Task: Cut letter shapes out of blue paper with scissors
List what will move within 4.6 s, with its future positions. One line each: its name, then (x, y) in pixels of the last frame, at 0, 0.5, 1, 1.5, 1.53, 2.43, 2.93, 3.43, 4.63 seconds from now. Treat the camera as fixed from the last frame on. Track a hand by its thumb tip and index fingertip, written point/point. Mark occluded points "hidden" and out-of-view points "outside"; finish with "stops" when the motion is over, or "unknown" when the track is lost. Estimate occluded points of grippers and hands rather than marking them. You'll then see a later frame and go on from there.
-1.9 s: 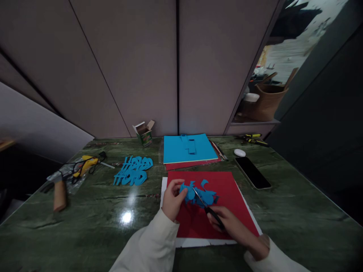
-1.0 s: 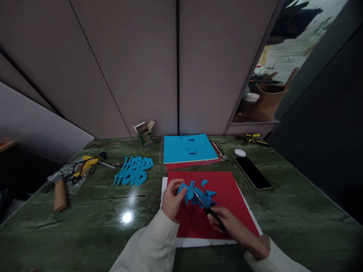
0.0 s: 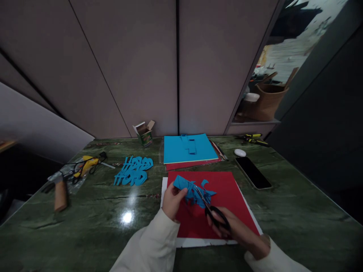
small blue paper piece: (189, 188) (189, 188) (189, 188) (191, 189) (191, 189) (198, 194) stops
left hand: (188, 188)/(185, 187) (189, 189)/(185, 187) (189, 190)/(185, 188) (191, 191)/(187, 190) (191, 191)/(187, 190) (198, 197)/(195, 193) (199, 200)/(194, 196) (200, 201)/(196, 196) (198, 198)/(194, 194)
right hand: (211, 211)/(210, 224) (212, 210)/(211, 226) (213, 208)/(211, 224) (210, 210)/(208, 226) (210, 210)/(208, 226) (207, 210)/(203, 225) (206, 213)/(202, 221) (205, 213)/(203, 220) (205, 211)/(204, 223)

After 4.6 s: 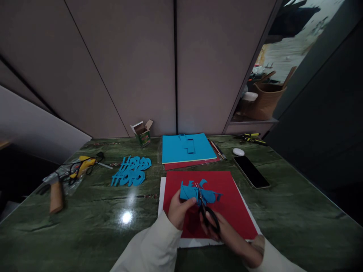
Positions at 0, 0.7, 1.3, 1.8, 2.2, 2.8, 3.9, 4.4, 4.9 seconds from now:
small blue paper piece: (197, 194) (197, 194) (194, 192) (192, 190) stops
left hand: (196, 198)/(193, 194) (196, 197)/(193, 192) (194, 195)/(190, 192) (191, 192)/(188, 187) (190, 192)/(186, 189) (190, 191)/(186, 188) (190, 192)/(186, 188) (192, 194)/(187, 188) (191, 194)/(188, 187)
right hand: (204, 211)/(203, 222) (205, 211)/(203, 221) (204, 212)/(204, 222) (205, 213)/(207, 224) stops

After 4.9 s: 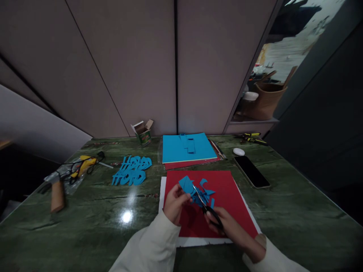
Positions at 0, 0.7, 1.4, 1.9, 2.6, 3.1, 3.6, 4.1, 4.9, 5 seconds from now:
black-handled scissors: (205, 206) (205, 206) (204, 214) (204, 211) (206, 206) stops
left hand: (192, 194)/(188, 187) (192, 194)/(189, 187) (180, 184)/(177, 190) (185, 186)/(184, 192) (193, 191)/(192, 194) stops
right hand: (206, 211)/(209, 222) (205, 211)/(211, 222) (207, 217)/(208, 230) (205, 215)/(206, 226) (206, 210)/(207, 220) (206, 211)/(207, 222) (206, 211)/(208, 222) (205, 211)/(208, 222) (204, 211)/(205, 220) (204, 211)/(205, 220)

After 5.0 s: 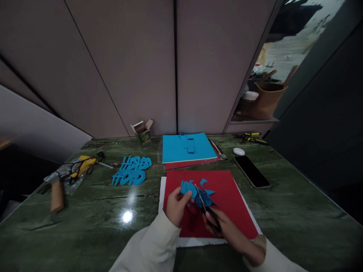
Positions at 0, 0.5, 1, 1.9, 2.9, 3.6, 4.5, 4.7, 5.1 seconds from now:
black-handled scissors: (205, 207) (205, 206) (205, 207) (205, 206) (205, 206) (205, 206) (206, 206) (208, 205) (211, 204)
left hand: (192, 191)/(191, 193) (192, 191)/(191, 193) (191, 189)/(189, 192) (192, 191)/(191, 193) (185, 186)/(185, 186) (187, 188)/(187, 189) (186, 187)/(186, 186) (186, 187)/(186, 186) (188, 188)/(188, 191)
right hand: (204, 211)/(205, 220) (204, 212)/(205, 221) (204, 212)/(206, 223) (205, 212)/(206, 219) (205, 209)/(207, 221) (205, 211)/(207, 223) (209, 208)/(208, 221) (213, 206)/(211, 221) (217, 204)/(216, 220)

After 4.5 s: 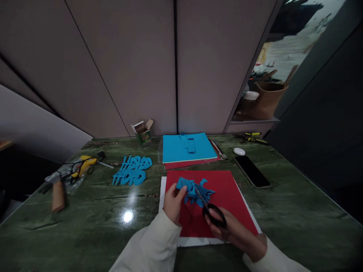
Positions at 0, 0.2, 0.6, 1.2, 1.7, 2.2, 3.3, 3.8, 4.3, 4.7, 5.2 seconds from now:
small blue paper piece: (189, 187) (189, 187) (191, 189) (191, 189) (190, 189) (189, 187) (192, 194) stops
left hand: (186, 187)/(186, 186) (186, 187)/(186, 186) (189, 188)/(188, 190) (189, 189)/(187, 192) (188, 188)/(187, 190) (185, 185)/(183, 187) (189, 188)/(191, 187) (189, 189)/(191, 192) (189, 189)/(190, 193) (189, 189)/(191, 191) (189, 189)/(189, 194)
right hand: (209, 208)/(208, 221) (213, 205)/(212, 220) (218, 203)/(216, 220) (219, 203)/(217, 220) (214, 209)/(214, 225) (210, 212)/(212, 225) (209, 210)/(209, 225) (207, 211)/(209, 222) stops

